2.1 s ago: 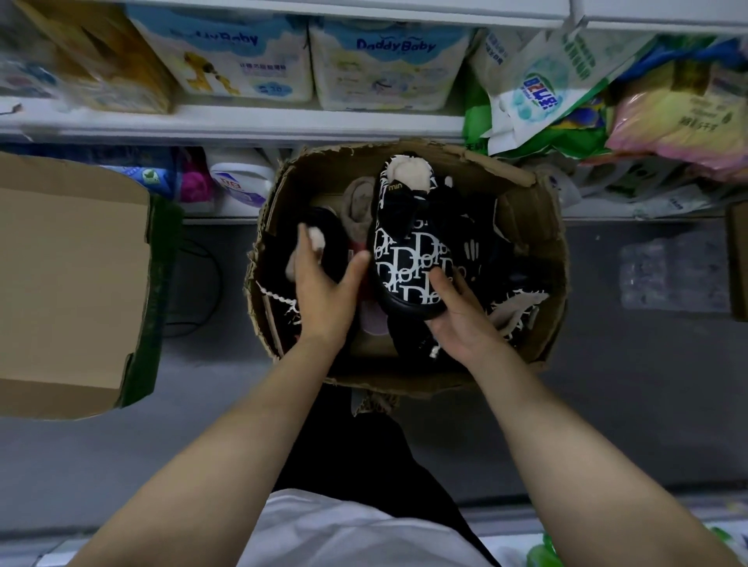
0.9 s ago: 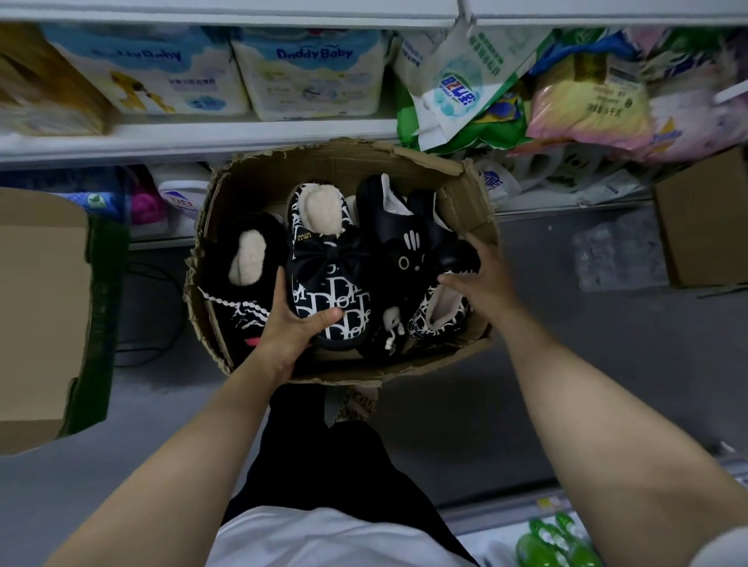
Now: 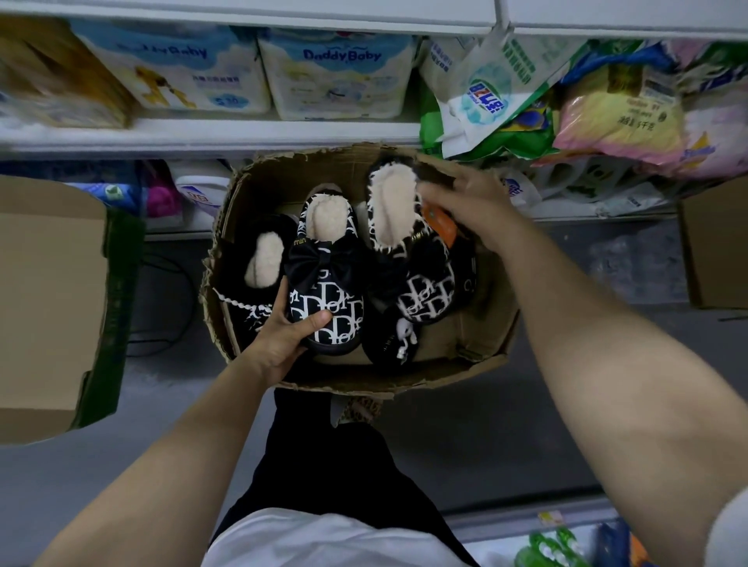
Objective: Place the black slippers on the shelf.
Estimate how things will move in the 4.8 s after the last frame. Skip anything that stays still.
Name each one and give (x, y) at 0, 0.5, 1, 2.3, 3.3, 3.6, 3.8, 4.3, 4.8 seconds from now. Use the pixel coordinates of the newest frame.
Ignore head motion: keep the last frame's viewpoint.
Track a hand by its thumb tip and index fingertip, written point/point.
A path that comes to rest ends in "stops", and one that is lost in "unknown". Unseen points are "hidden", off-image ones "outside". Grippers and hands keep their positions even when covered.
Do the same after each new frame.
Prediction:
black patterned slipper with bow: (326, 271) (322, 271) (291, 248) hidden hidden hidden hidden hidden hidden
black patterned slipper with bow: (409, 240) (396, 240) (387, 235) hidden hidden hidden hidden hidden hidden
left hand: (334, 319)/(308, 273) (336, 310)/(307, 271) (305, 302)/(253, 250) unknown
right hand: (414, 185)/(433, 178) (397, 275)/(428, 251) (403, 276)/(434, 235) unknown

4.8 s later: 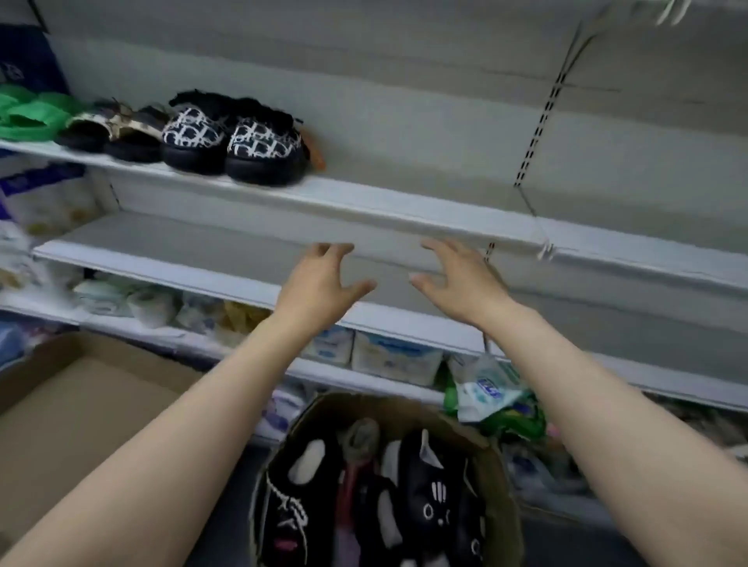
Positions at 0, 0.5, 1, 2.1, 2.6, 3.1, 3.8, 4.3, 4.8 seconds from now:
black fuzzy slipper with white laces: (298, 500) (298, 500) (322, 448) (360, 419) (353, 422) (354, 432) (351, 397) (339, 215) (323, 149)
black fuzzy slipper with white pompom figure: (382, 523) (382, 523) (374, 517) (395, 441) (393, 450) (398, 453) (430, 380) (446, 243) (415, 175)
left hand: (373, 277)/(350, 242) (328, 483)/(304, 461) (302, 525)/(301, 489) (346, 481)/(341, 448) (348, 481)/(328, 477) (350, 483)/(330, 465) (338, 432)/(303, 385) (344, 275)/(311, 241) (335, 178)/(312, 160)
right hand: (413, 272)/(425, 239) (379, 489)/(391, 472) outside/(386, 556) (386, 451)/(396, 435) (386, 500)/(428, 482) (390, 488)/(427, 466) (424, 411)/(449, 374) (445, 295)/(470, 262) (421, 225)/(453, 201)

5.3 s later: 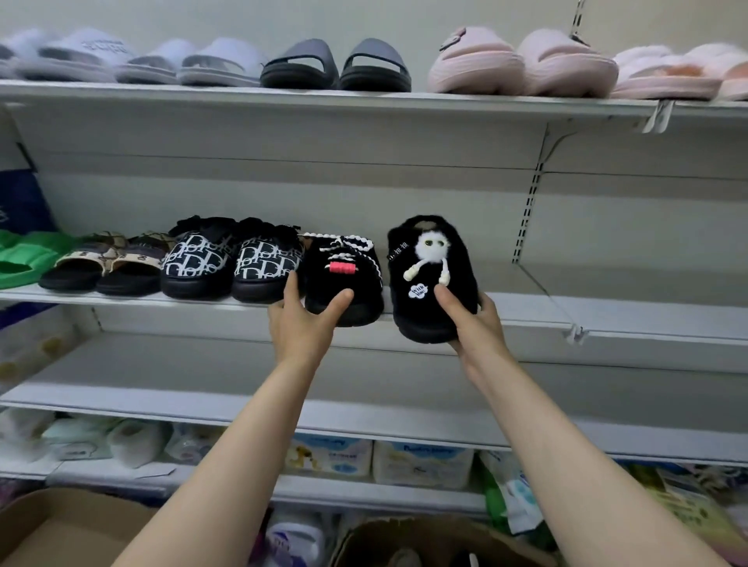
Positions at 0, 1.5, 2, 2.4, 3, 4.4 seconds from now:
black fuzzy slipper with white laces: (342, 277) (342, 261) (347, 266) stops
black fuzzy slipper with white pompom figure: (430, 278) (406, 264) (449, 269) stops
left hand: (346, 290)/(292, 270) (369, 292)/(329, 250) (503, 279)/(465, 237) (572, 376)/(519, 335) outside outside
right hand: (435, 289)/(457, 282) (409, 281)/(439, 251) (545, 262)/(545, 222) (598, 370)/(586, 322) outside outside

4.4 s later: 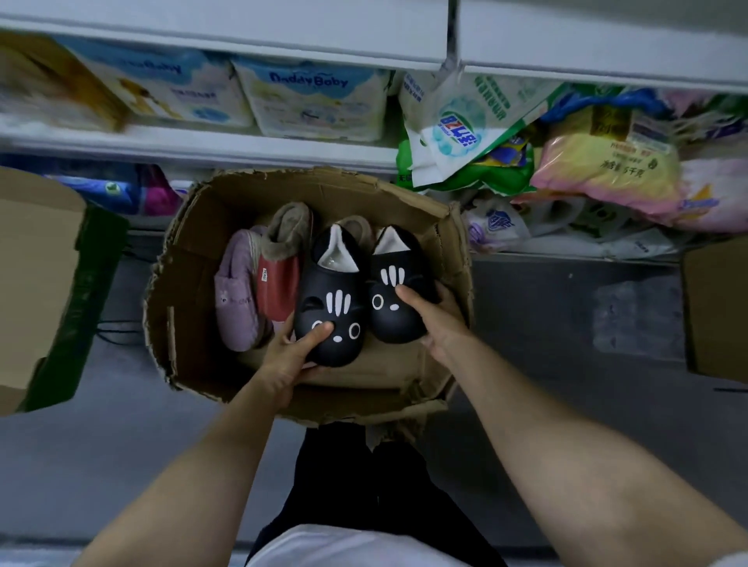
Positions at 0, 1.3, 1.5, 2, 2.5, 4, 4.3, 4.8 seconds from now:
black cat-face slipper: (332, 298) outside outside outside outside hidden hidden hidden

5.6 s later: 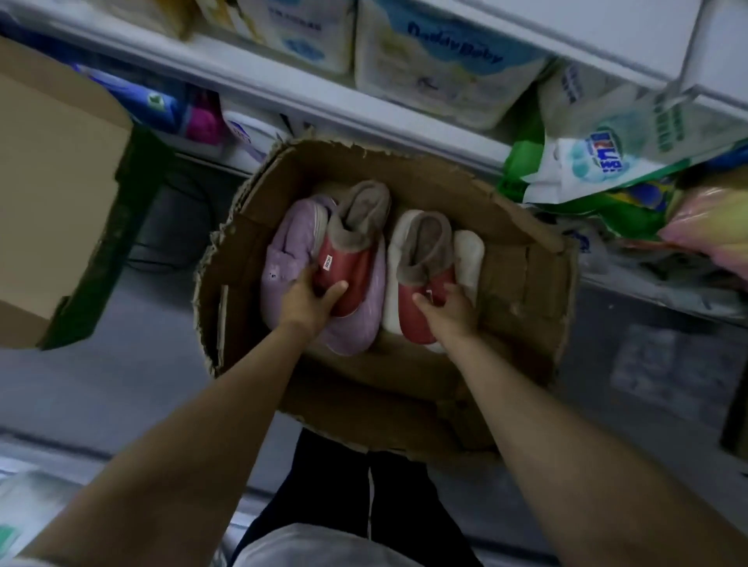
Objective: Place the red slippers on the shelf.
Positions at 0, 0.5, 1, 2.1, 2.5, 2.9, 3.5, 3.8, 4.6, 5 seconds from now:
red slipper with fur collar: (351, 248) (354, 255) (424, 313) hidden hidden hidden hidden hidden hidden hidden
red slipper with fur collar: (425, 277) (415, 274) (500, 319) hidden hidden hidden hidden hidden hidden hidden
left hand: (347, 285)/(319, 269) (377, 291)/(340, 287) (432, 345)/(383, 287) unknown
right hand: (413, 292)/(433, 284) (404, 302)/(420, 303) (513, 329)/(534, 302) unknown

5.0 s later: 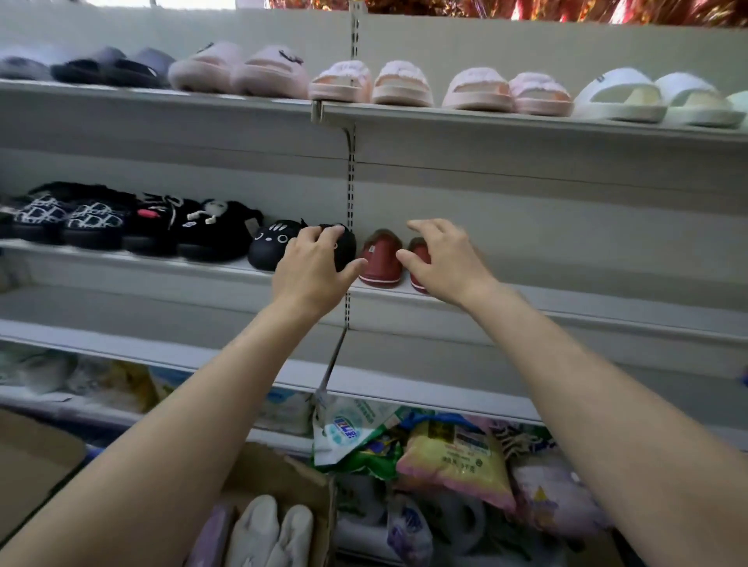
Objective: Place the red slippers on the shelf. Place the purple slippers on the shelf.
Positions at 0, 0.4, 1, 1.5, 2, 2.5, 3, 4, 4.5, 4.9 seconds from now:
purple ribbed bunny slipper: (136, 532) (136, 532) (136, 532) (145, 528) (150, 542) (164, 526) (240, 518) (512, 301) (506, 274) (519, 277)
purple ribbed bunny slipper: (212, 538) (212, 538) (212, 538) (193, 564) outside (227, 552) (329, 500) (581, 317) (573, 280) (551, 281)
left hand: (361, 259)/(337, 227) (279, 292)/(253, 260) (175, 451)/(162, 439) (144, 563)/(116, 566) outside (168, 548)/(146, 559) (244, 552)/(218, 525) (511, 335)/(469, 302) (511, 289)/(470, 279) (515, 285)/(454, 280)
right hand: (401, 252)/(412, 225) (319, 290)/(333, 255) (221, 429)/(238, 408) outside outside (216, 556)/(248, 532) (323, 525)/(343, 493) (607, 344)/(624, 326) (599, 298)/(611, 280) (578, 283)/(585, 277)

